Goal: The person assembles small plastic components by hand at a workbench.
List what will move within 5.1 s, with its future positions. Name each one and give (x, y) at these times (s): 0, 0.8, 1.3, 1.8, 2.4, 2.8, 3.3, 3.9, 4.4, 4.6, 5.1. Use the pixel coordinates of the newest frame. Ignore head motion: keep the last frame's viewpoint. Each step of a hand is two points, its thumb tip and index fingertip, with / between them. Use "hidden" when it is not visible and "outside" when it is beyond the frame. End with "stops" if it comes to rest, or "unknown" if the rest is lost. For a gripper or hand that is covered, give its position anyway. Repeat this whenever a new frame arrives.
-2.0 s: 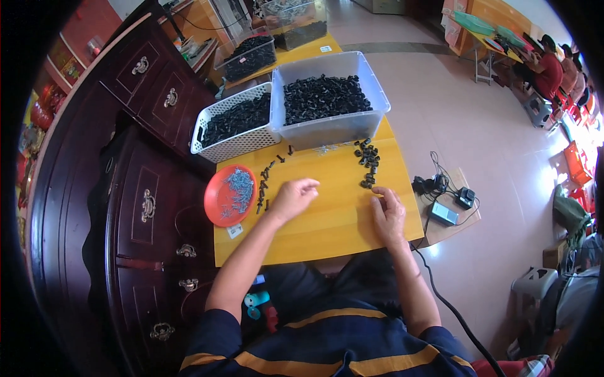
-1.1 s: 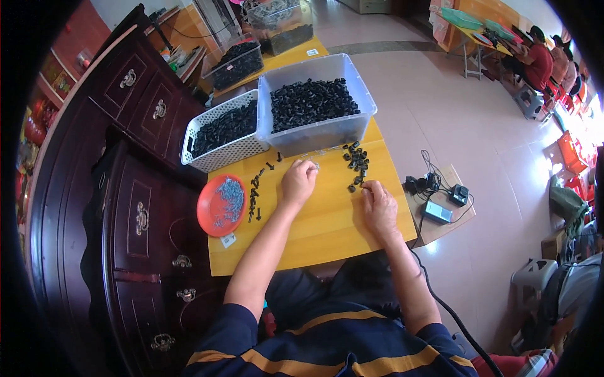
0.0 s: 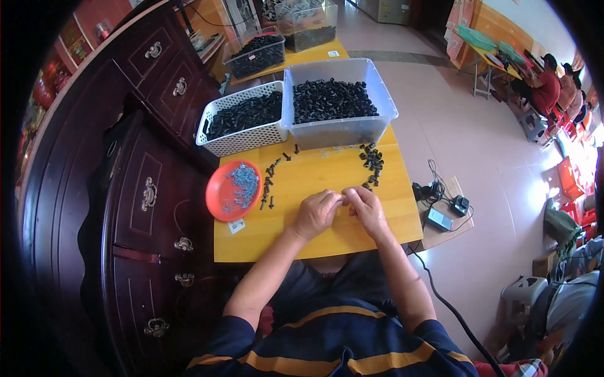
small black plastic cap: (366, 186) (366, 186) (366, 186) (366, 186) (366, 186) (366, 186) (366, 189) (363, 200) (364, 206) stops
tangled small metal springs: (342, 196) (335, 202) (344, 175) (349, 156) stops
small metal spring: hidden hidden hidden hidden hidden hidden hidden hidden (340, 210) (355, 207) (361, 207)
left hand: (339, 201)/(338, 198) (331, 200)/(329, 201) (327, 185)/(331, 186) (322, 173)/(320, 162) (330, 170)/(328, 164) (321, 180)/(319, 179) (310, 193)/(312, 189) (305, 200)/(306, 195) (339, 212)/(339, 210) (352, 209)/(352, 205) (359, 208)/(359, 206)
right hand: (349, 193)/(347, 195) (338, 201)/(339, 202) (346, 180)/(352, 160) (373, 207)/(375, 194) (375, 204)/(377, 193) (379, 190)/(379, 181) (365, 188)/(368, 187) (363, 202)/(363, 194) (365, 206)/(362, 203) (372, 205)/(371, 201) (372, 208)/(370, 203)

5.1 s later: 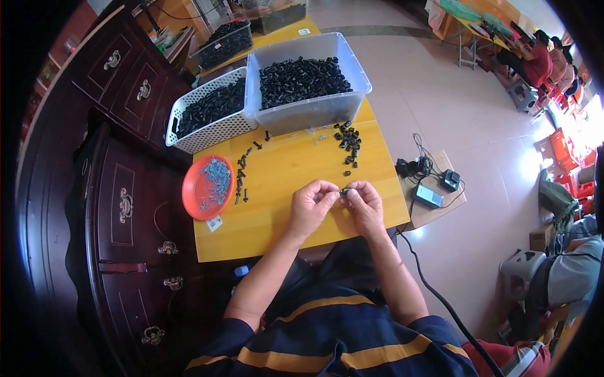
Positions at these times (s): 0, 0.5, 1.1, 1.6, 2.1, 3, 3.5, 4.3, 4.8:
left hand: (336, 194)/(337, 191) (333, 195)/(333, 193) (326, 192)/(327, 189) (325, 192)/(329, 189) (332, 195)/(334, 190) (342, 159)/(347, 153) (331, 164)/(330, 162) (321, 194)/(324, 188) (326, 196)/(328, 189)
right hand: (351, 192)/(349, 187) (345, 195)/(347, 186) (340, 197)/(341, 186) (337, 197)/(335, 193) (338, 198)/(336, 193) (344, 196)/(340, 191) stops

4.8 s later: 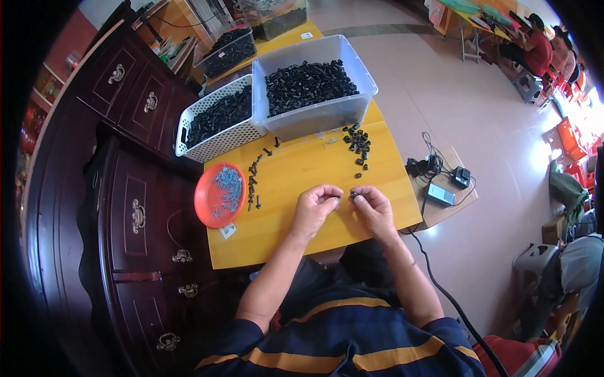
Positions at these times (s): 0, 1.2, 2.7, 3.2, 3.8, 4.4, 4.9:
small black plastic cap: (353, 194) (338, 199) (351, 198) (350, 200) (338, 199) (336, 191) (333, 203)
right hand: (356, 198)/(353, 192) (341, 202)/(337, 198) (354, 200)/(350, 197) (354, 201)/(349, 198) (338, 201)/(336, 198) (343, 192)/(337, 194) (338, 200)/(331, 203)

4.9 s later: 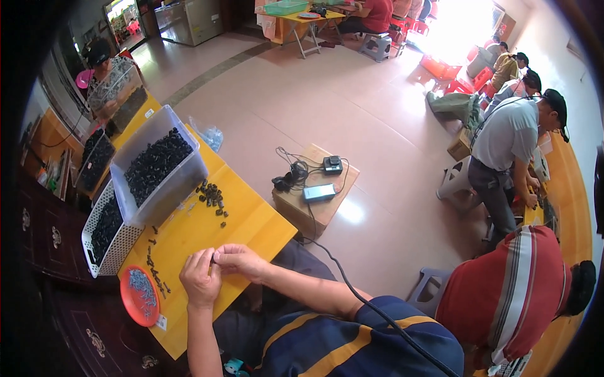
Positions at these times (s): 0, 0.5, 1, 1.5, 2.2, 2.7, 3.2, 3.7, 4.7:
small black plastic cap: (226, 214) (226, 214) (226, 214) (226, 214) (226, 214) (226, 214) hidden hidden (221, 252)
left hand: (216, 260)/(211, 249) (216, 260)/(213, 251) (215, 270)/(210, 257) (200, 283)/(199, 281) (181, 238)/(173, 228) (178, 221)/(177, 219) (182, 254)/(183, 254) (185, 269)/(183, 267) (215, 254)/(216, 251)
right hand: (216, 254)/(214, 259) (216, 255)/(215, 260) (213, 261)/(210, 264) (226, 257)/(225, 264) (226, 260)/(224, 263) (224, 261)/(222, 264) (225, 210)/(225, 207) (223, 209)/(227, 206) (225, 252)/(224, 250)

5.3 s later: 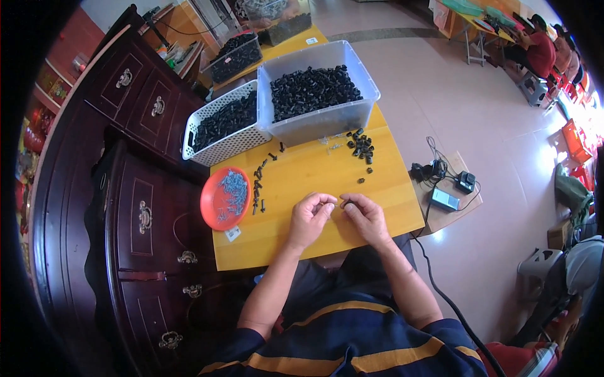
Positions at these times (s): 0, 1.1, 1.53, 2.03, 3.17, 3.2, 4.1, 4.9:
small black plastic cap: (343, 205) (344, 211) (351, 209) (354, 201) (349, 205) (349, 205) (353, 196) (318, 195)
left hand: (331, 206)/(334, 203) (341, 211)/(340, 206) (348, 190)/(349, 185) (351, 183)/(350, 179) (344, 205)/(344, 202) (343, 206)/(344, 202) (351, 207)/(354, 184) (321, 203)/(320, 191)
right hand: (347, 206)/(344, 200) (347, 212)/(343, 209) (355, 208)/(350, 207) (358, 203)/(351, 202) (355, 203)/(351, 203) (354, 203)/(350, 203) (357, 197)/(351, 195) (367, 195)/(355, 196)

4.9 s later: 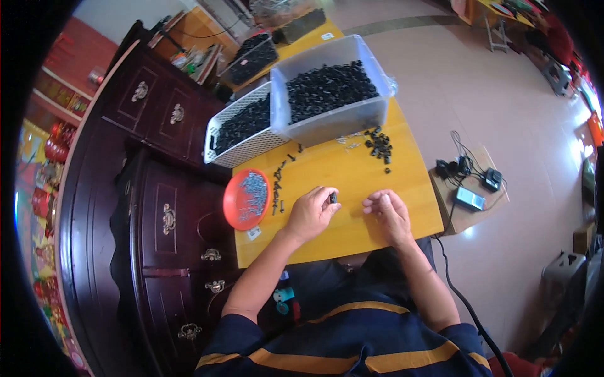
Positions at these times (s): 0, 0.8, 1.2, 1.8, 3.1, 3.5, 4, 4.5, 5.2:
left hand: (338, 205)/(336, 193) (349, 161)/(349, 152) (353, 146)/(351, 145) (307, 160)/(304, 144) (325, 157)/(323, 155) (324, 212)/(329, 213) (320, 183)/(317, 163) (319, 176)/(318, 172) (323, 174)/(326, 171)
right hand: (384, 196)/(372, 197) (380, 198)/(369, 200) (378, 198)/(367, 201) (349, 222)/(351, 209) (348, 224)/(349, 214) (348, 225)/(349, 214) (348, 224)/(348, 214) (401, 212)/(411, 191) (431, 282)/(428, 282)

